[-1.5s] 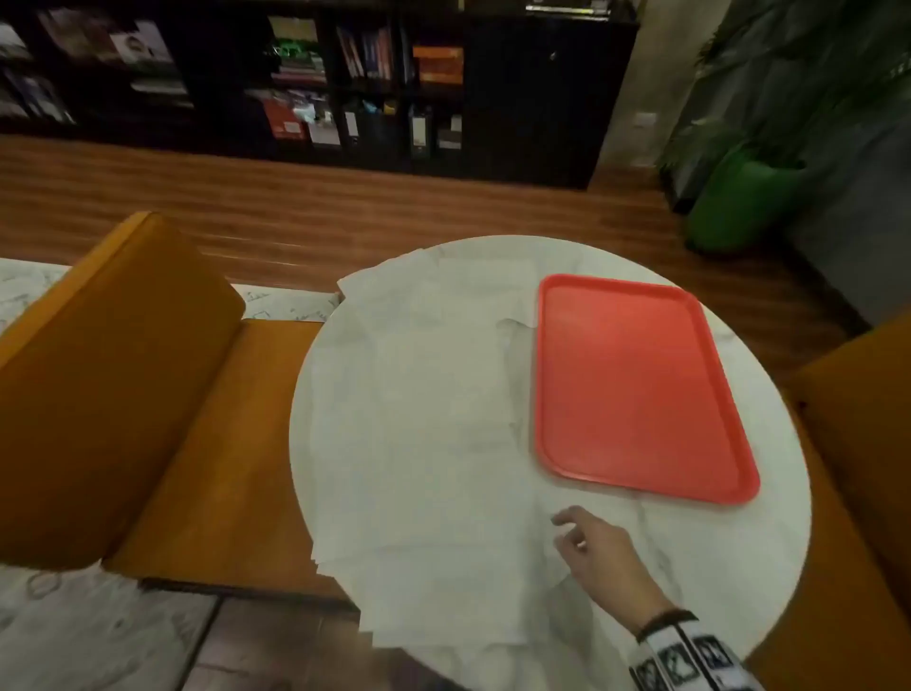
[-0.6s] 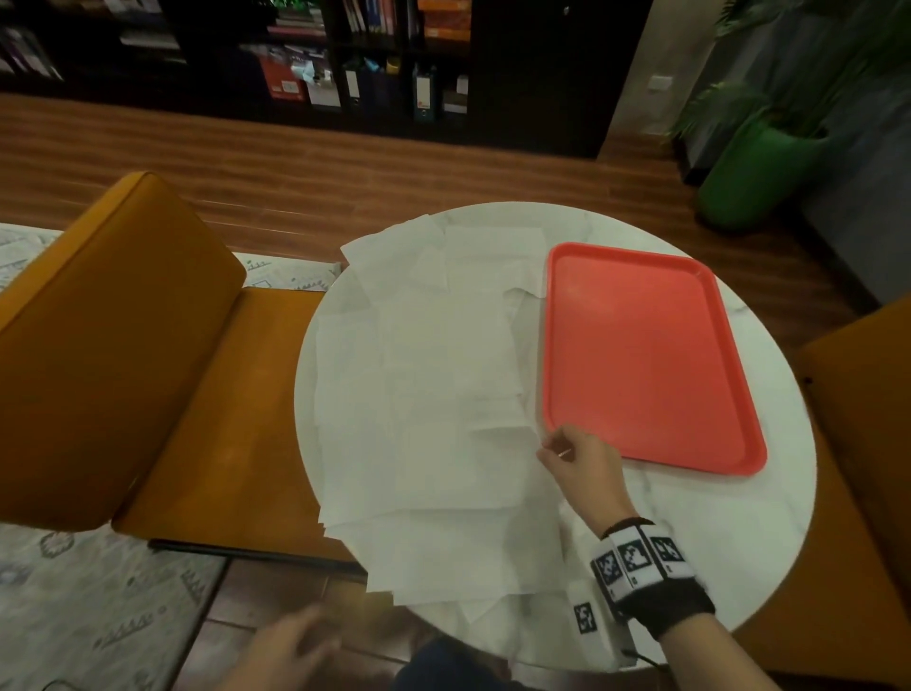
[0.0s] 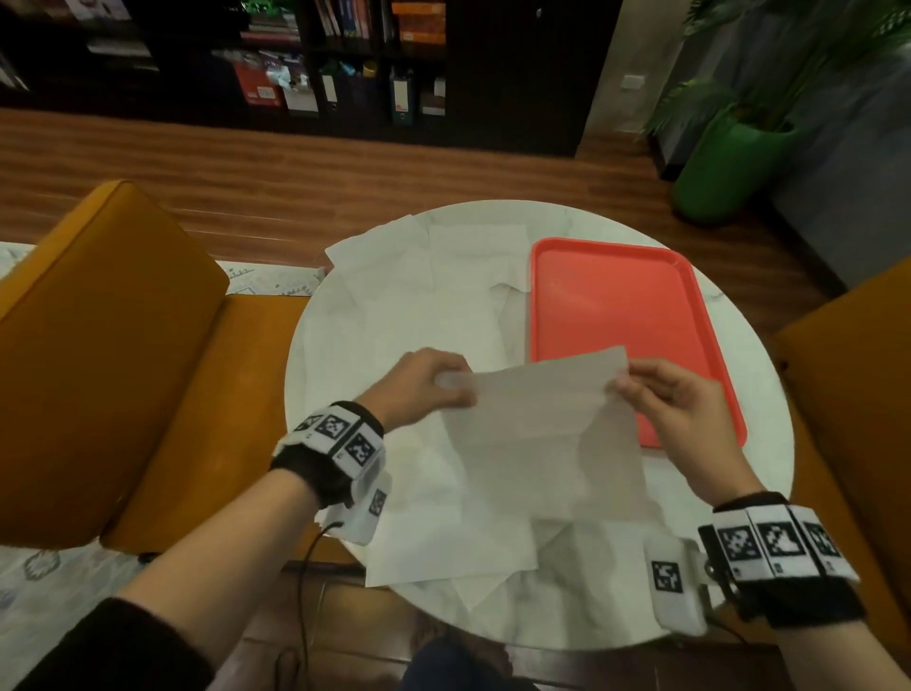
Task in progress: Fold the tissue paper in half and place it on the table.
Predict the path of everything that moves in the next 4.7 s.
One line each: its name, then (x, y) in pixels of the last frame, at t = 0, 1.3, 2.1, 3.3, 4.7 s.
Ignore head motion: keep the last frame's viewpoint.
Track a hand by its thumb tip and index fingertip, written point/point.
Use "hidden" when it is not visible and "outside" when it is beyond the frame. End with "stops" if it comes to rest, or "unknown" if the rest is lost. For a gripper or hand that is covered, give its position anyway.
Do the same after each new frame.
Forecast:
white tissue sheet: (548, 442) (481, 460) (479, 509) (477, 462) (677, 504)
left hand: (476, 397)/(468, 395) (429, 448)/(419, 414) (449, 534)/(442, 475) (478, 490)/(483, 454) unknown
right hand: (617, 382)/(614, 367) (553, 452)/(558, 432) (536, 523)/(524, 482) (528, 479)/(526, 479) unknown

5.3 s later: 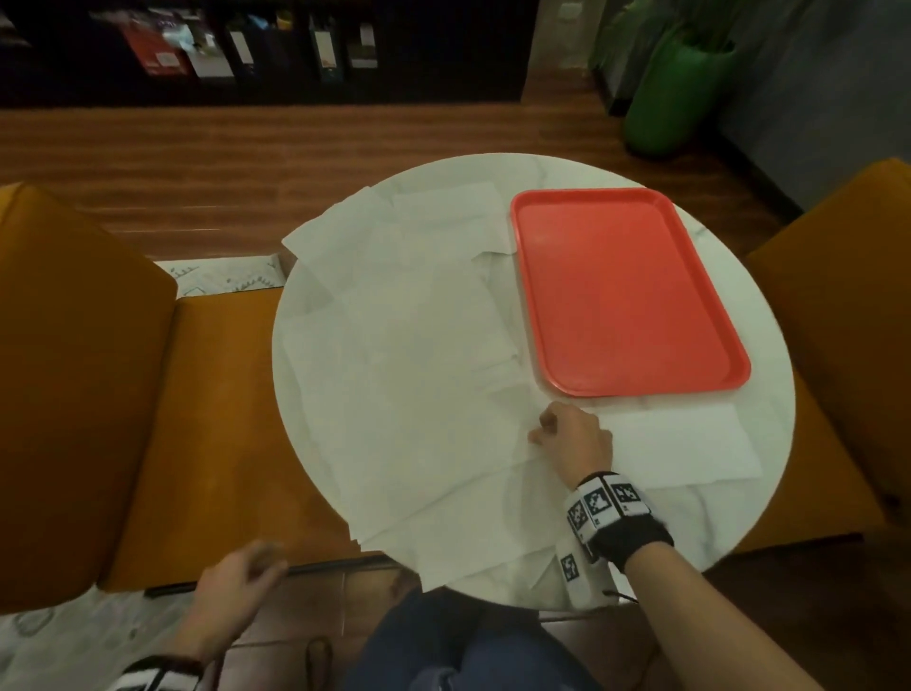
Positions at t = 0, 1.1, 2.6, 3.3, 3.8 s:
white tissue sheet: hidden (508, 317) (493, 384) (459, 429) (450, 463)

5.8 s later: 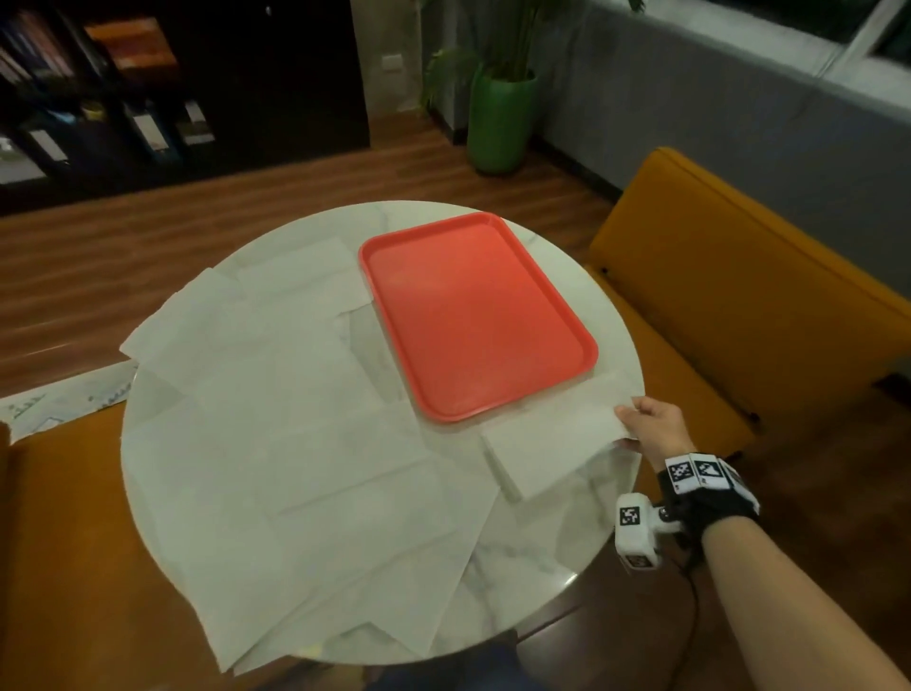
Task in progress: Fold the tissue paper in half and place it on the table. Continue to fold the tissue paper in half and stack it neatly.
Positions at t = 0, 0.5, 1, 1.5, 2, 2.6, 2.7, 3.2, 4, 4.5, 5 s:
white tissue sheet: (558, 453) (558, 453) (558, 453) (558, 453) (558, 453) (605, 424) (605, 428) (589, 432) (572, 427) (566, 440) (573, 429)
white tissue sheet: hidden hidden hidden (556, 429) (556, 429) (587, 414) (586, 418) (575, 422) (562, 420) (559, 439) (566, 428)

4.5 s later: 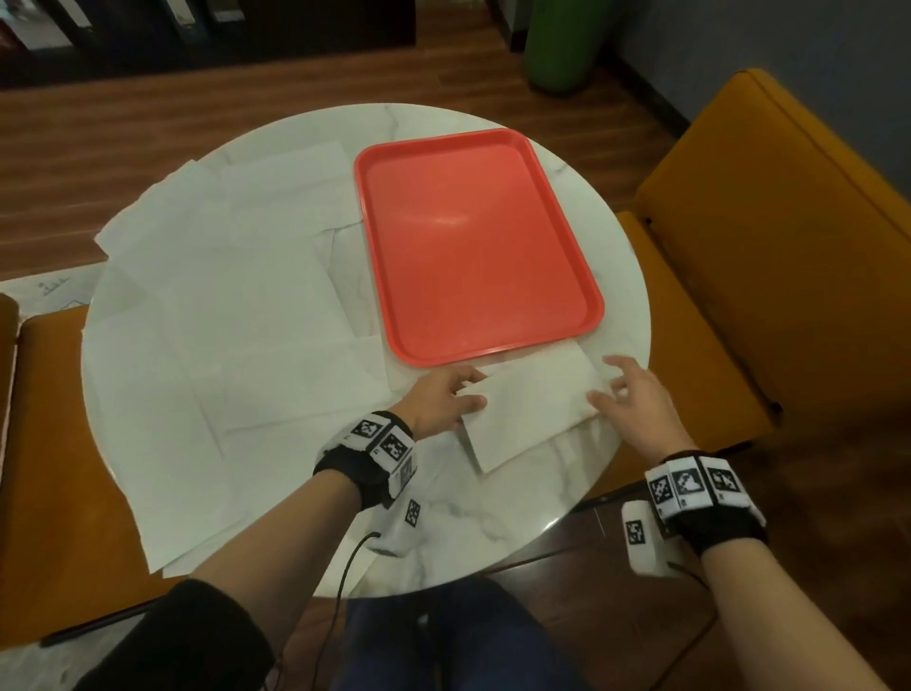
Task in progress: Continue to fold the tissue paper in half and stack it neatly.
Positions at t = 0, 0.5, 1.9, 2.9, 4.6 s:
white tissue sheet: (534, 403) (540, 394) (496, 412) stops
white tissue sheet: (292, 420) (292, 420) hidden (233, 490) (252, 429)
left hand: (481, 398)/(487, 386) (477, 374)/(480, 377) unknown
right hand: (589, 395)/(601, 361) (596, 375)/(599, 375) unknown

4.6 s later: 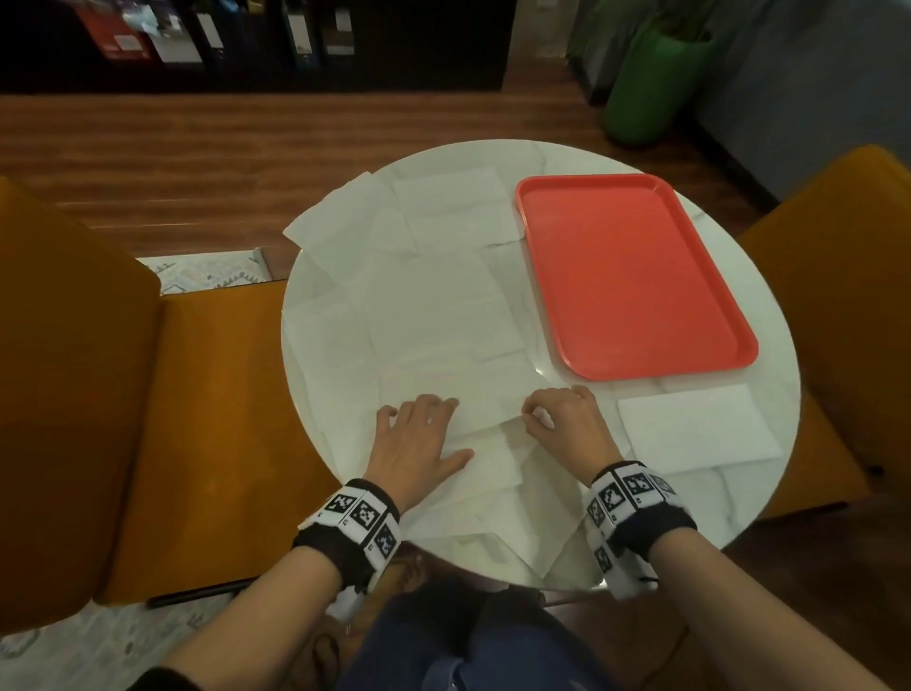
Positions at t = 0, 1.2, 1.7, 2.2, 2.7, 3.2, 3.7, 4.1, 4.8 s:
white tissue sheet: (470, 413) hidden (707, 427) stops
white tissue sheet: hidden (426, 452) (426, 452) (426, 452) (428, 458) (397, 472) (469, 426) (462, 418) (456, 423)

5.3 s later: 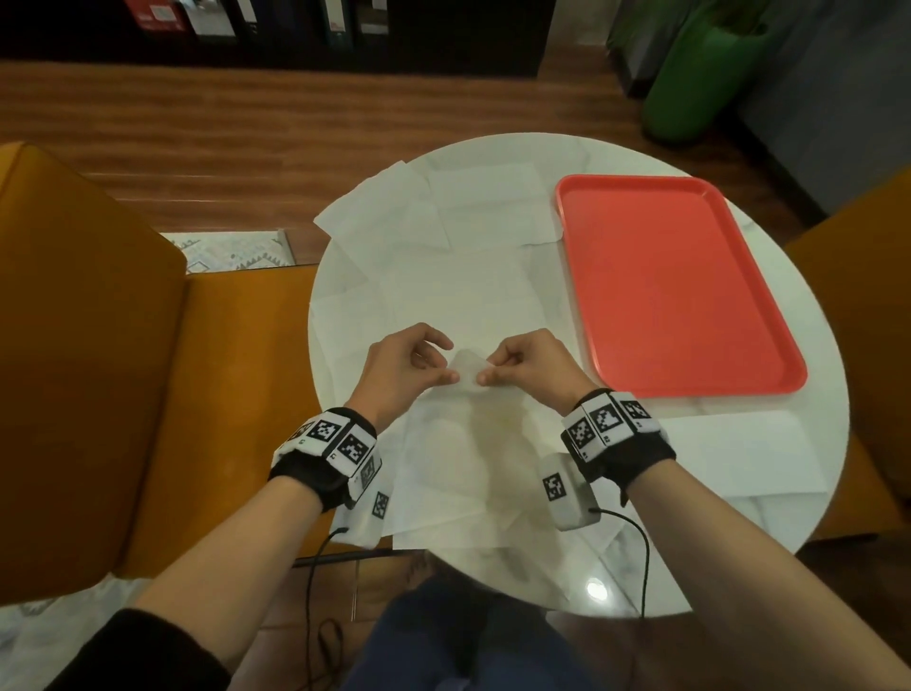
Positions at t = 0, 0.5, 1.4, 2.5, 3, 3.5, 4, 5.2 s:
white tissue sheet: (474, 435) (474, 422) (458, 430) (472, 418) (555, 399) hidden hidden (758, 456)
left hand: (462, 375)/(451, 350) (453, 366)/(447, 340) (371, 441)/(382, 436) (443, 419)/(442, 385) (532, 365)/(527, 365) unknown
right hand: (475, 381)/(486, 376) (506, 337)/(513, 326) (504, 476)/(497, 472) (499, 444)/(516, 397) (626, 407)/(625, 389) unknown

